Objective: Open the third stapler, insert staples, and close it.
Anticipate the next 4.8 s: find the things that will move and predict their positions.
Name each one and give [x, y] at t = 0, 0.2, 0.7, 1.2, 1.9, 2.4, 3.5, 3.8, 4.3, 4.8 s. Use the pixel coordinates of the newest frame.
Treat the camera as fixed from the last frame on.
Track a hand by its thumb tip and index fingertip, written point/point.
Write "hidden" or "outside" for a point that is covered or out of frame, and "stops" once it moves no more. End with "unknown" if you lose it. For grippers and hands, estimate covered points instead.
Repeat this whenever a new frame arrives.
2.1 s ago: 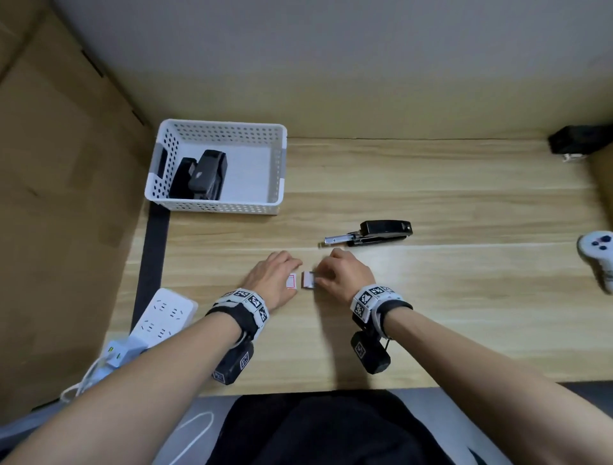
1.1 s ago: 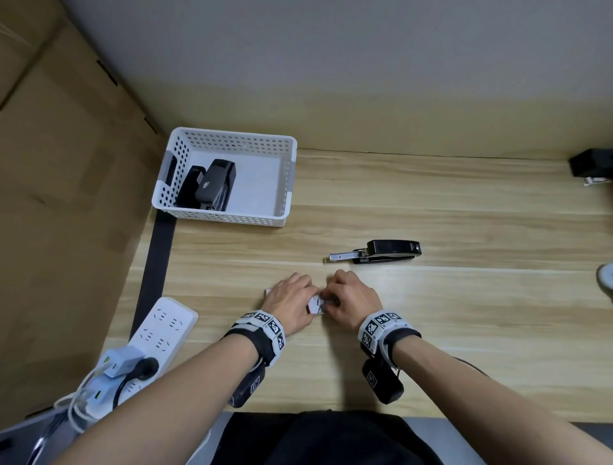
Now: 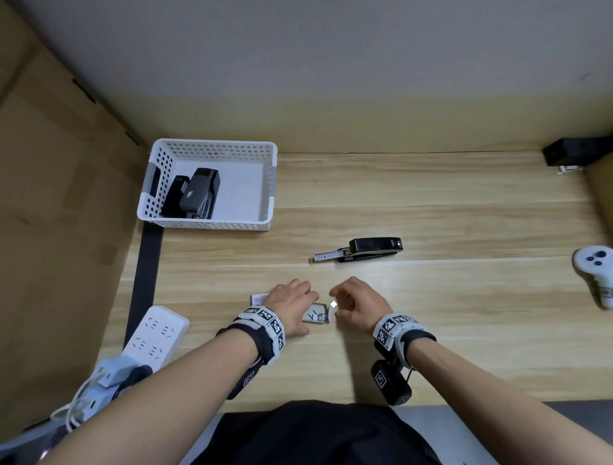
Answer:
short strip of staples: [333, 304] [332, 302] [328, 290] [330, 288] [324, 254] [321, 255] [309, 293] stops
left hand: [308, 326]/[314, 297] [300, 318]/[309, 300] [318, 308]/[308, 298] [336, 285]/[326, 282] [332, 254]/[326, 252] [329, 259]/[323, 253] [310, 286]/[311, 292] [303, 289]/[305, 292] [288, 292]/[291, 289] [308, 289]/[307, 288]
right hand: [340, 314]/[333, 299] [332, 305]/[334, 301] [329, 288]/[338, 292] [362, 269]/[367, 275] [354, 265]/[356, 236] [351, 262]/[353, 239] [342, 286]/[332, 276] [329, 288]/[323, 283] [302, 298]/[301, 287] [334, 292]/[333, 279]

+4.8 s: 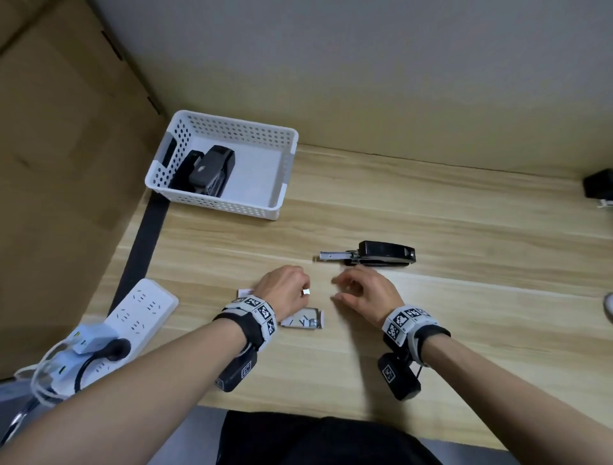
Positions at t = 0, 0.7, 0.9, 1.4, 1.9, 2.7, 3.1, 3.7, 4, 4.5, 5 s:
short strip of staples: [306, 291] [326, 257] [327, 257] [327, 258] [324, 256] hidden hidden hidden hidden hidden hidden
left hand: [307, 290]/[307, 288] [324, 258]/[324, 257] [326, 259]/[326, 258] [329, 259]/[327, 255] [293, 280]/[301, 269] [295, 287]/[306, 282] [281, 320]/[291, 305] [281, 324]/[288, 315] [277, 323]/[287, 316] [278, 318]/[293, 308] [298, 309]/[310, 287]
right hand: [335, 296]/[335, 283] [355, 276]/[360, 241] [352, 273]/[361, 241] [353, 264]/[362, 240] [330, 301]/[317, 266] [346, 300]/[339, 280] [304, 321]/[304, 319] [297, 332]/[300, 326] [304, 331]/[304, 331] [322, 300]/[320, 296] [341, 294]/[335, 296]

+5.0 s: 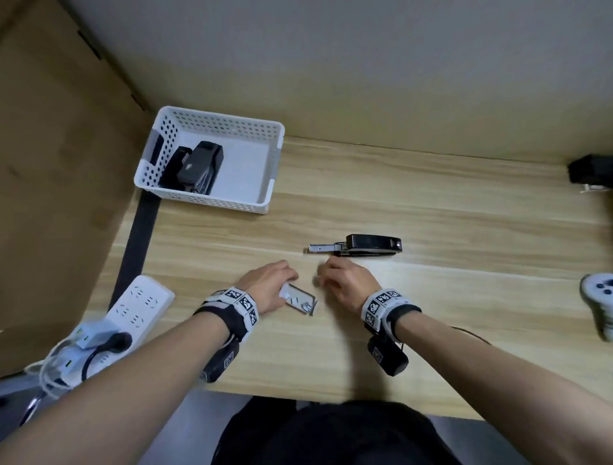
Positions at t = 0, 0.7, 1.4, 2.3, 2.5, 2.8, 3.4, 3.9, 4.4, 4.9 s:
left hand: [287, 297]/[299, 275] [317, 271]/[318, 273] [323, 242]/[330, 228] [277, 268]/[286, 253] [277, 272]/[286, 258] [276, 307]/[291, 283] [284, 310]/[285, 297] [286, 310]/[287, 297] [289, 311]/[291, 297] [299, 318]/[297, 294]
right hand: [328, 282]/[322, 284] [378, 270]/[371, 268] [378, 240]/[370, 231] [324, 275]/[319, 267] [329, 273]/[321, 268] [321, 290]/[318, 285] [291, 309]/[301, 304] [298, 307]/[305, 302] [299, 304]/[303, 301] [319, 283]/[320, 275]

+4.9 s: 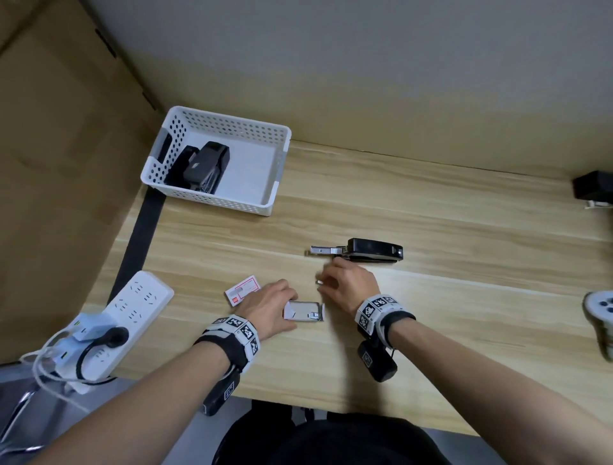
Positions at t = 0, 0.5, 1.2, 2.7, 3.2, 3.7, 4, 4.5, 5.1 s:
black stapler: [369, 250] [369, 250] [369, 250] [361, 249] [356, 250] [355, 249] [354, 251] [368, 250] [368, 250]
short strip of staples: [319, 282] hidden hidden [330, 248] [331, 249] [333, 248] [322, 252] hidden hidden
left hand: [297, 322]/[296, 298] [330, 282]/[321, 276] [321, 278]/[324, 279] [330, 247]/[324, 245] [328, 248]/[322, 249] [329, 247]/[325, 247] [305, 260]/[314, 252] [265, 269]/[275, 262] [281, 315]/[287, 303]
right hand: [318, 288]/[320, 280] [353, 296]/[349, 293] [354, 285]/[351, 286] [373, 250]/[370, 252] [368, 245]/[365, 248] [368, 245]/[365, 249] [357, 261]/[353, 263] [320, 272]/[311, 268] [312, 304]/[310, 303]

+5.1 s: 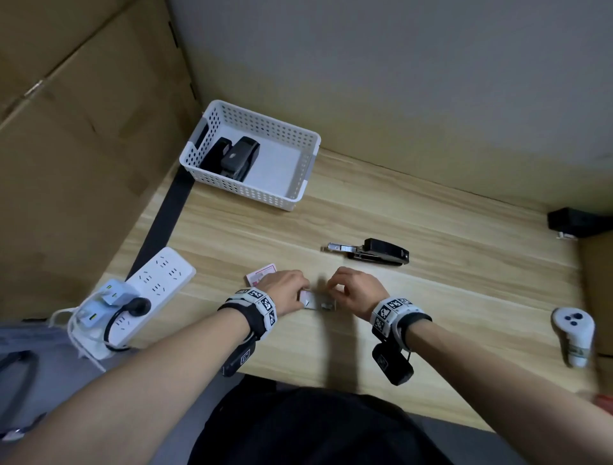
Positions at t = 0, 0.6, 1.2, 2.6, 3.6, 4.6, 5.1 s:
staple box inner tray: [317, 301] [305, 304] [317, 306] stops
short strip of staples: hidden hidden hidden [344, 279] [344, 279] [344, 279] [335, 268]
left hand: [302, 300]/[306, 291] [303, 307]/[304, 301] [305, 306]/[309, 293] [347, 277]/[349, 271] [357, 274]/[354, 275] [347, 285]/[337, 270] [338, 265]/[336, 265]
right hand: [332, 292]/[329, 292] [311, 309]/[310, 302] [341, 279]/[340, 280] [375, 271]/[369, 276] [386, 279]/[382, 285] [383, 274]/[381, 281] [389, 269]/[388, 278]

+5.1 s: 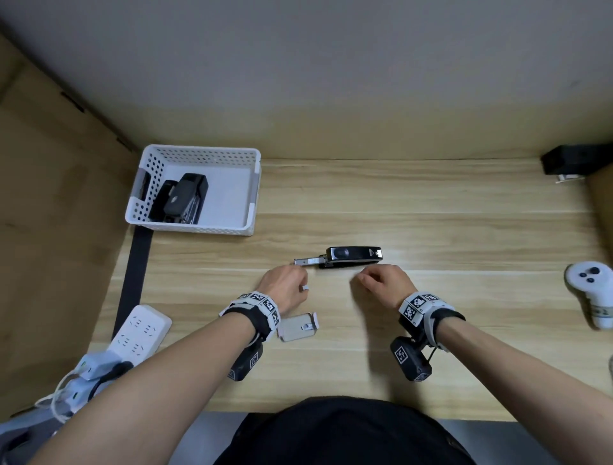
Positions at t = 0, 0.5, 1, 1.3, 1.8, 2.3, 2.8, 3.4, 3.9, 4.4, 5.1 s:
short strip of staples: [305, 288] [292, 265] [291, 264] hidden hidden hidden hidden hidden hidden hidden hidden
left hand: [305, 286]/[304, 284] [286, 267]/[291, 266] [285, 261]/[289, 255] [297, 259]/[298, 260] [294, 257]/[295, 257] [301, 259]/[300, 260] [300, 261]/[298, 262] [304, 260]/[298, 259] [318, 264]/[325, 251] [332, 246]/[333, 254] [283, 267]/[283, 259]
right hand: [360, 275]/[361, 285] [353, 275]/[355, 284] [353, 275]/[357, 286] [355, 276]/[357, 284] [360, 285]/[366, 296] [360, 284]/[367, 297] [363, 287]/[368, 297] [373, 264]/[372, 261] [370, 265]/[370, 248] [371, 268]/[369, 250] [348, 274]/[348, 243]

